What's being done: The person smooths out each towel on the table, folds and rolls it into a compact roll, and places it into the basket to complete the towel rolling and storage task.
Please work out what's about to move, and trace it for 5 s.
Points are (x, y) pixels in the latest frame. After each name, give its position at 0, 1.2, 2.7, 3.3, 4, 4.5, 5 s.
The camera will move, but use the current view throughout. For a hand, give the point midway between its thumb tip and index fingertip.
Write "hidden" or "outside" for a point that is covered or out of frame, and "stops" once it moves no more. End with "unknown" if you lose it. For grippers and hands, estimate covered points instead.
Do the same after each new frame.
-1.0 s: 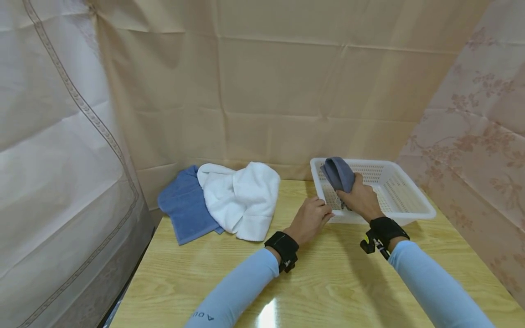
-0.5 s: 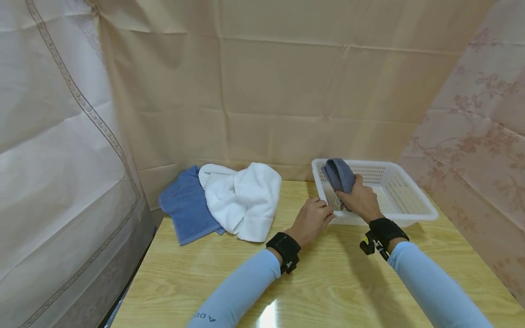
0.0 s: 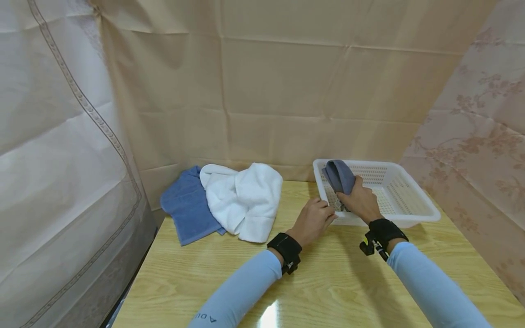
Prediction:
rolled dark gray towel: (340, 179) (336, 182) (333, 184) (332, 186) stops
right hand: (349, 185) (346, 187) (340, 191) (340, 194) (336, 197) (342, 198) unknown

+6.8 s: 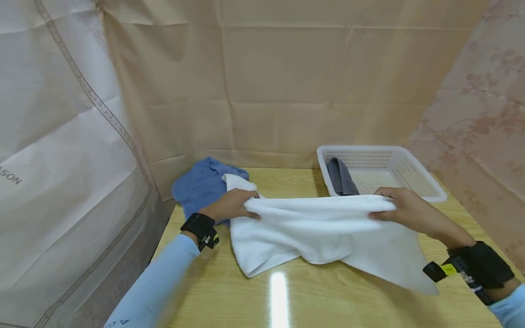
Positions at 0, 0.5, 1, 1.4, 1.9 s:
white towel: (320, 230) (332, 244) (320, 249) (313, 242) (308, 246)
left hand: (260, 214) (235, 235) (208, 214) (182, 196) (133, 185)
right hand: (369, 214) (392, 211) (408, 240) (425, 231) unknown

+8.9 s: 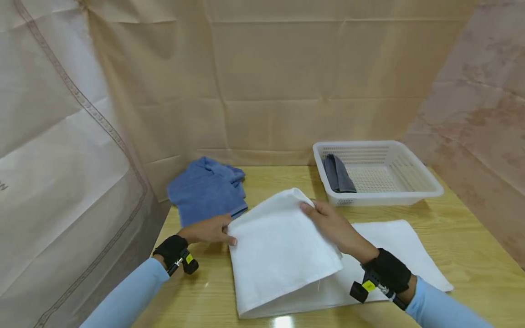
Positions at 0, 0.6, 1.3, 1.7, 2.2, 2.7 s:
white towel: (308, 257) (300, 253) (295, 256) (289, 255) (284, 252) (278, 248)
left hand: (236, 240) (233, 248) (232, 246) (230, 237) (230, 231) (225, 254)
right hand: (300, 208) (339, 203) (343, 221) (341, 225) (336, 223) (304, 228)

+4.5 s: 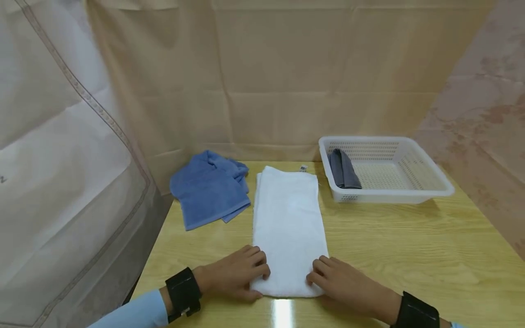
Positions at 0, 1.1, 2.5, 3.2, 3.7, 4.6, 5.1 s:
left hand: (266, 287) (267, 263) (264, 267) (267, 250) (264, 246) (265, 255) (264, 248)
right hand: (314, 291) (324, 260) (321, 267) (321, 253) (322, 246) (318, 255) (320, 246)

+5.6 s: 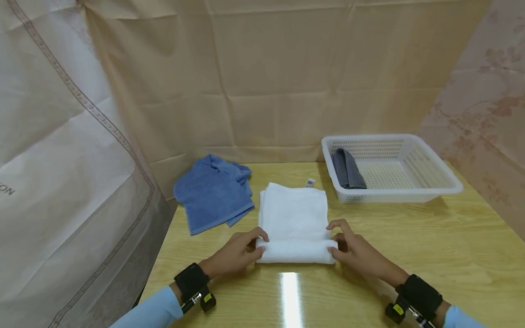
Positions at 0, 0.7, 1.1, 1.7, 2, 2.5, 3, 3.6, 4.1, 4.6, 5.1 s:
right hand: (328, 239) (326, 246) (325, 253) (322, 244) (321, 241) (323, 242) (324, 254) (326, 246) (324, 241) (324, 234) (324, 247)

